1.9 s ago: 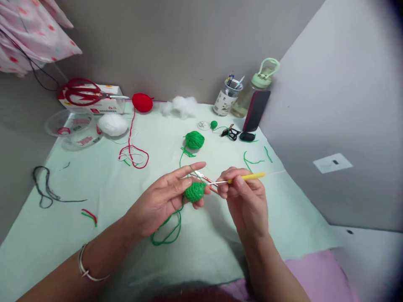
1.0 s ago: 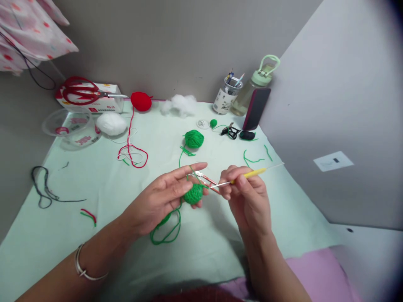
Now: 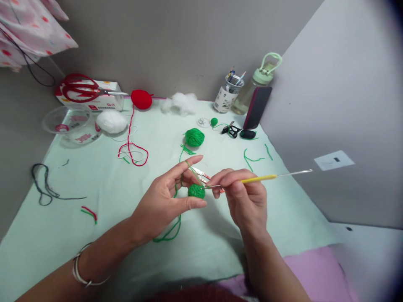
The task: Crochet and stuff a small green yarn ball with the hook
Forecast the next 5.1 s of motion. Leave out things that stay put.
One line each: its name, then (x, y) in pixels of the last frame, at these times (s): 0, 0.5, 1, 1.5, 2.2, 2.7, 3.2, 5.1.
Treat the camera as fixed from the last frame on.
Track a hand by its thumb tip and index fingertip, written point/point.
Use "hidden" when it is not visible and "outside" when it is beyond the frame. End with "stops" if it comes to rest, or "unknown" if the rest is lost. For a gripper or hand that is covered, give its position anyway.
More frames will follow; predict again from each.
yellow-handled crochet hook: (255, 180) (259, 189) (260, 191) (259, 204) (256, 220) (245, 227) (254, 185) (221, 186)
small green crocheted ball: (196, 192) (198, 190) (199, 190) (200, 191) (201, 192) (203, 192) (191, 188) (188, 185)
left hand: (210, 199)/(202, 157) (204, 194)/(201, 157) (206, 190)/(204, 159) (207, 191)/(204, 159) (209, 190)/(205, 160) (208, 186)/(210, 166) (194, 182)/(206, 165) (198, 165)/(194, 176)
right hand: (233, 182)/(222, 185) (230, 186)/(216, 190) (233, 185)/(220, 189) (223, 194)/(210, 195) (220, 199)/(210, 196) (214, 195)/(208, 191) (231, 182)/(224, 182) (254, 104)/(261, 101)

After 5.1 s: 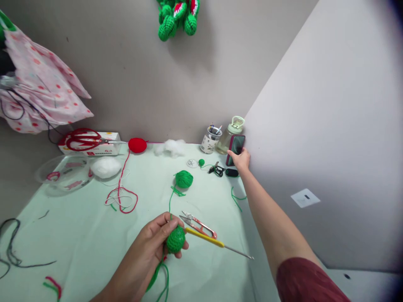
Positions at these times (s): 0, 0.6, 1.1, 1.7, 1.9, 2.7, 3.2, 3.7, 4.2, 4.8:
yellow-handled crochet hook: (207, 238) (206, 238) (208, 244) (216, 234) (216, 235) (219, 236) (221, 235) (219, 226) (224, 228) (220, 252)
small green crocheted ball: (176, 239) (175, 239) (172, 240) (183, 239) (185, 236) (184, 233) (183, 236) (184, 233) (178, 236) (182, 240)
left hand: (185, 216)/(181, 227) (183, 216)/(180, 226) (179, 215)/(176, 228) (190, 246)/(186, 203) (189, 237)/(183, 202) (190, 237)/(176, 197) (181, 230)/(188, 207) (188, 239)/(182, 203) (178, 231)/(184, 206) (186, 229)/(186, 208)
right hand: (233, 148)/(238, 146) (229, 164)/(237, 156) (187, 248)/(175, 228) (197, 232)/(191, 224) (199, 230)/(191, 225) (196, 230)/(186, 225) (200, 227)/(194, 224) (199, 223)/(191, 221) (204, 224)/(195, 223) (191, 235)/(181, 231)

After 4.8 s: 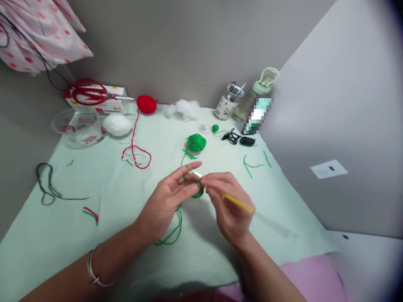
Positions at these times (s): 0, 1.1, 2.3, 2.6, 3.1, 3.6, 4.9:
yellow-handled crochet hook: (238, 202) (239, 200) (247, 182) (232, 210) (221, 209) (234, 183) (173, 164)
small green crocheted ball: (198, 190) (196, 201) (193, 194) (191, 201) (193, 201) (193, 206) (157, 170)
orange thread snips: (197, 174) (197, 174) (197, 174) (197, 174) (197, 174) (197, 174) (205, 170)
green yarn strand: (188, 169) (189, 173) (186, 167) (186, 168) (186, 168) (189, 174) (164, 178)
left hand: (203, 181)/(202, 164) (203, 181)/(203, 167) (201, 178)/(198, 163) (203, 182)/(198, 164) (205, 184)/(199, 164) (206, 187)/(205, 176) (158, 150)/(155, 158)
right hand: (207, 187)/(198, 182) (212, 187)/(204, 182) (221, 180)/(214, 179) (203, 190)/(191, 186) (204, 187)/(194, 183) (213, 181)/(205, 182) (212, 175)/(203, 177)

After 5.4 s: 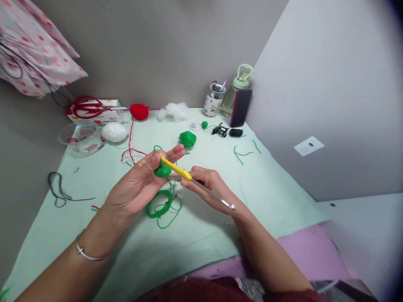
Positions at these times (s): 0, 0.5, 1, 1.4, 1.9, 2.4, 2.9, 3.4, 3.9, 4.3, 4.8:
yellow-handled crochet hook: (179, 170) (198, 177) (227, 159) (186, 189) (191, 184) (172, 209) (171, 199) (162, 190) (170, 181) (166, 183) (165, 182)
small green crocheted ball: (162, 169) (171, 186) (164, 198) (159, 208) (152, 214) (157, 196) (148, 208) (146, 187) (159, 182) (154, 183) (153, 182)
orange thread snips: (179, 178) (194, 176) stops
green yarn strand: (171, 186) (166, 223) stops
left hand: (164, 152)/(162, 161) (179, 168)/(174, 174) (181, 197)/(177, 201) (171, 197)/(172, 198) (161, 192)/(169, 201) (165, 199)/(167, 193) (155, 203)/(155, 203) (147, 186)/(153, 174) (155, 180)/(167, 173) (152, 180)/(163, 175) (151, 180)/(162, 171)
right hand: (181, 181)/(177, 185) (185, 190)/(181, 158) (215, 158)/(205, 154) (170, 199)/(175, 202) (172, 191)/(175, 194) (148, 224)/(160, 221) (147, 202)/(154, 203) (144, 194)/(150, 183) (157, 188)/(157, 189) (153, 189)/(153, 185) (151, 187)/(150, 184)

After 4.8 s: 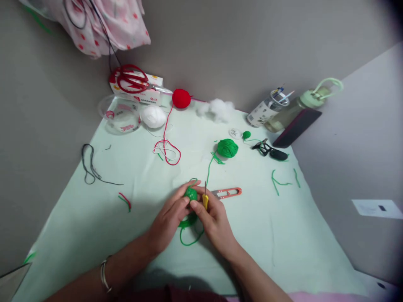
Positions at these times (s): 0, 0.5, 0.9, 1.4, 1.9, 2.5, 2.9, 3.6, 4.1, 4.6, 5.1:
yellow-handled crochet hook: (205, 200) (205, 203) (210, 203) (215, 207) (204, 195) (209, 206) (211, 208) (219, 224) (232, 213) (262, 167) (263, 158)
small green crocheted ball: (191, 195) (193, 210) (198, 213) (203, 216) (193, 203) (199, 207) (203, 214) (212, 221) (227, 199) (242, 161) (244, 156)
green yarn strand: (191, 242) (191, 242) (191, 242) (191, 242) (191, 242) (191, 242) (178, 189) (171, 200) (191, 178) (201, 156) (199, 148)
left hand: (192, 194)/(199, 182) (195, 201)/(201, 200) (203, 207)/(203, 200) (201, 205)/(201, 201) (197, 206)/(202, 198) (197, 199)/(195, 201) (202, 208)/(198, 202) (209, 210)/(213, 210) (237, 202)/(226, 191) (248, 169)/(245, 153) (241, 157)/(239, 144)
right hand: (189, 201)/(186, 195) (191, 207)/(191, 213) (201, 206)/(195, 212) (205, 203)/(198, 219) (198, 191)/(196, 224) (203, 196)/(190, 216) (206, 197)/(189, 222) (204, 225)/(199, 255) (235, 184)/(219, 212) (247, 157)/(234, 164) (247, 153)/(233, 158)

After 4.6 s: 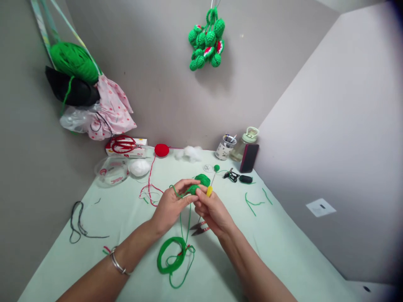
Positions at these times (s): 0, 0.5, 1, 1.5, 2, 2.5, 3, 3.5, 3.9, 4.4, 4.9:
yellow-handled crochet hook: (210, 191) (212, 185) (238, 179) (207, 200) (202, 198) (201, 200) (210, 193) (208, 202) (213, 197) (220, 198) (211, 205)
small green crocheted ball: (194, 190) (198, 187) (228, 180) stops
green yarn strand: (175, 192) (173, 187) (164, 208) (165, 210) (171, 214) (179, 204) (188, 204) (185, 202) (190, 193) (192, 194) (191, 198)
left hand: (201, 194)/(200, 184) (197, 187)/(197, 179) (175, 185)/(174, 178) (179, 200)/(167, 235) (165, 170)/(161, 188) (167, 168)/(177, 184) (175, 175)/(186, 187) (191, 187)/(198, 192) (191, 187)/(197, 190) (196, 196)/(199, 197) (199, 202)/(201, 202)
right hand: (196, 187)/(196, 193) (200, 184)/(197, 189) (230, 179)/(232, 173) (190, 205)/(183, 200) (186, 201)/(185, 200) (186, 201)/(189, 210) (192, 194)/(195, 195) (189, 205)/(189, 207) (201, 200)/(204, 204) (200, 195)/(199, 194) (195, 208)/(196, 209)

